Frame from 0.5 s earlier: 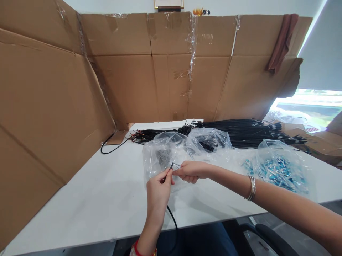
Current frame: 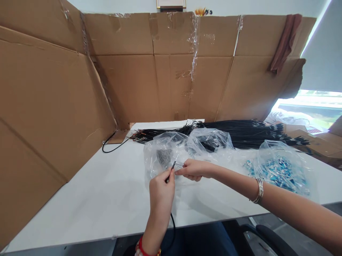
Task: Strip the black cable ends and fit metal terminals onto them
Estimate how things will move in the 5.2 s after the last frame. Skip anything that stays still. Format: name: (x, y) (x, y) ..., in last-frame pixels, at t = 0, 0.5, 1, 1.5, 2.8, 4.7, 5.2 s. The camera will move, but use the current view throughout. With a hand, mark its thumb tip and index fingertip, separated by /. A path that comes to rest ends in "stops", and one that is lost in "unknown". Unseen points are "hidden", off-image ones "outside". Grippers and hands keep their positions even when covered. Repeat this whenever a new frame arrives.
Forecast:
black cable: (173, 222) (172, 228) (172, 228) (171, 222) (177, 204) hidden (186, 176)
small metal thread snips: (180, 166) (180, 165) (178, 166) (180, 164) (204, 168) hidden (207, 162)
right hand: (171, 174)/(188, 172) (169, 176)/(188, 171) (168, 174)/(187, 172) (170, 171)/(186, 171) (191, 167)/(195, 177) unknown

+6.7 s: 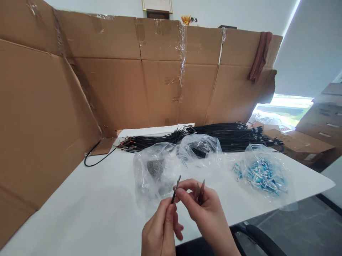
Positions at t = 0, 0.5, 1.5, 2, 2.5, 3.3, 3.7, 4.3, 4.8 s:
black cable: (173, 198) (175, 193) (167, 183) (163, 178) (165, 176) (166, 173) stops
small metal thread snips: (200, 193) (196, 185) (174, 181) (171, 177) (173, 174) (174, 171) (174, 171) (174, 174) (172, 174)
left hand: (175, 203)/(180, 208) (173, 192)/(176, 210) unknown
right hand: (176, 188)/(176, 195) (178, 181)/(175, 188) (176, 187)/(181, 187) (172, 185)/(179, 181) (177, 185)/(183, 174) (176, 180)/(181, 174) (175, 178)/(182, 174) (177, 182)/(181, 177) (176, 186)/(181, 174)

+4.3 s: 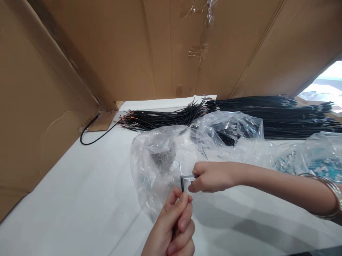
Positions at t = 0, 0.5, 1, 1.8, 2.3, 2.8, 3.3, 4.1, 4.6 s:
black cable: (182, 185) (182, 188) (180, 189) (182, 194) (177, 190) (177, 193) (177, 192) (177, 196) (177, 195)
left hand: (189, 193)/(184, 204) (187, 196)/(185, 204) (186, 197)/(179, 206) (189, 199)/(181, 207) (183, 196)/(183, 208) (182, 198)/(182, 209) (176, 196)/(182, 209) (181, 200)/(185, 212) (178, 203)/(177, 220)
right hand: (196, 192)/(206, 188) (195, 201)/(206, 183) (191, 188)/(202, 184) (200, 204)/(207, 186) (193, 189)/(204, 185) (191, 199)/(204, 194) (187, 197)/(203, 192) (190, 201)/(204, 191) (191, 198)/(205, 192)

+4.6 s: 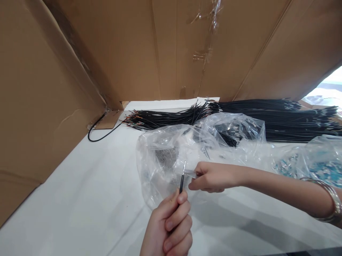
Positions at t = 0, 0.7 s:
left hand: (182, 192)/(181, 207) (191, 198)/(176, 211)
right hand: (193, 191)/(206, 185) (194, 201)/(209, 190)

